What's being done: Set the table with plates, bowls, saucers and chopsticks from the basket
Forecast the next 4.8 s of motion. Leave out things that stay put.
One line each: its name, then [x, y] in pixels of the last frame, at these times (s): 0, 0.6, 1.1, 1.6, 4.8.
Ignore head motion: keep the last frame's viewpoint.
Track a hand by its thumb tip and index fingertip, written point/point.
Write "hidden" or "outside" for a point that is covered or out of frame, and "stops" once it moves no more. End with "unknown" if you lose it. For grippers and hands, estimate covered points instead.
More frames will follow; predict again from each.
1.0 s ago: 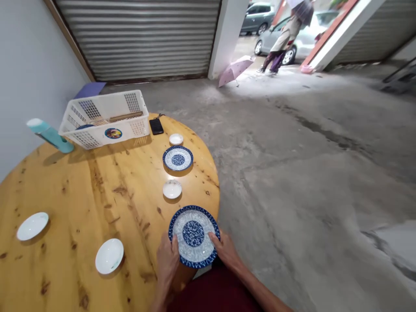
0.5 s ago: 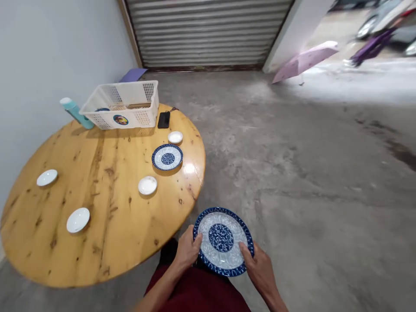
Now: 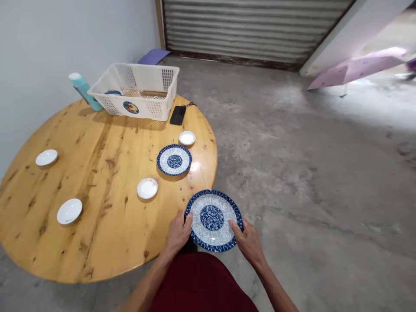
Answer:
blue and white patterned plate: [213, 219] [185, 166] [180, 161] [176, 166] [194, 68]
left hand: [190, 214]/[192, 219] [166, 167]/[168, 174] [163, 165]/[165, 169] [159, 168]/[159, 170] unknown
right hand: [230, 220]/[231, 228] [196, 159]/[202, 165] [192, 154]/[194, 157] [188, 156]/[186, 157] [198, 55]/[192, 62]

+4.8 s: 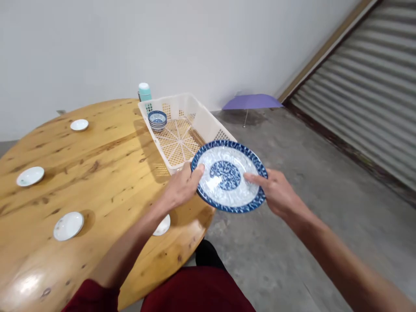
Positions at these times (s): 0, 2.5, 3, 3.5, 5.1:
blue and white patterned plate: [228, 176] [180, 152] [181, 153] stops
right hand: [244, 170]/[238, 164] [188, 151]/[188, 150] [188, 151]/[188, 150] [199, 134]/[197, 135] outside

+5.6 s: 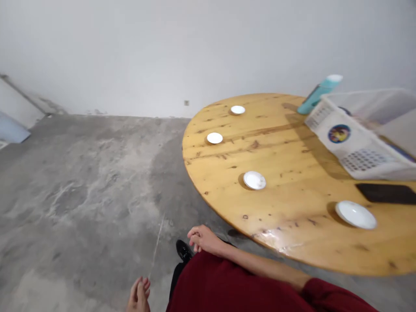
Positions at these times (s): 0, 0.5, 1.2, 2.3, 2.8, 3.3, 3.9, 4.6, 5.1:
small white saucer: [238, 109] [238, 109] [238, 109] [238, 109] [235, 112] [214, 133] [217, 136] [220, 134] [210, 143]
left hand: [142, 280]/[143, 279] [154, 204]/[154, 202] [174, 140]/[174, 145] [236, 99]/[232, 104] [231, 107]/[230, 110] [214, 125]/[212, 128] [216, 128]/[216, 129] [219, 126]/[216, 129] [211, 134]/[209, 137]
right hand: [193, 240]/[187, 240] [177, 209]/[172, 207] [202, 156]/[200, 157] [202, 148]/[200, 152] [212, 144]/[210, 148] [218, 131]/[216, 133] [222, 136]/[223, 137] [220, 137]/[219, 137] [207, 147]/[207, 146]

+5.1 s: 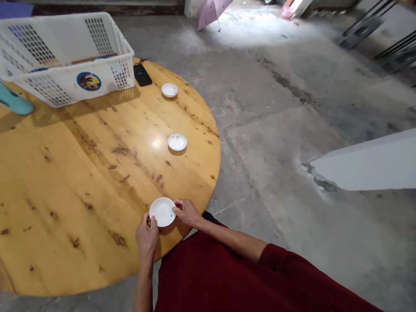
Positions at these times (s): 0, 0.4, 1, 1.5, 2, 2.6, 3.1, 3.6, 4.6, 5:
small white saucer: [162, 211] [210, 193] [229, 166] [193, 143] [176, 143] [175, 143] [176, 147] [198, 121] [201, 78] [175, 83]
left hand: [153, 217]/[154, 218] [203, 198]/[204, 201] [223, 169]/[224, 174] [188, 149]/[188, 150] [172, 150]/[172, 153] [170, 151]/[168, 153] [172, 153]/[173, 155] [195, 125]/[194, 128] [200, 83]/[198, 84] [174, 87]/[174, 91]
right hand: [174, 210]/[171, 212] [219, 189]/[214, 192] [235, 161]/[230, 165] [199, 136]/[196, 141] [181, 136]/[177, 140] [179, 137]/[174, 140] [182, 141]/[182, 144] [203, 118]/[202, 122] [204, 73]/[198, 80] [176, 77]/[174, 84]

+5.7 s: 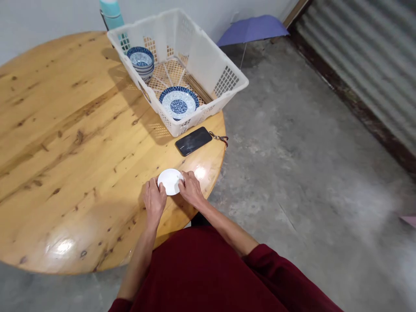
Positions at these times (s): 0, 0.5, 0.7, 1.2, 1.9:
small white saucer: [170, 182] [172, 181] [172, 182] [180, 187] [234, 160]
left hand: [160, 184]/[160, 181] [161, 184]/[161, 183] [162, 183]/[163, 182] [170, 188]/[171, 187] [242, 162]/[227, 166]
right hand: [181, 181]/[179, 172] [181, 181]/[181, 173] [180, 181]/[179, 180] [189, 184]/[186, 185] [240, 157]/[235, 161]

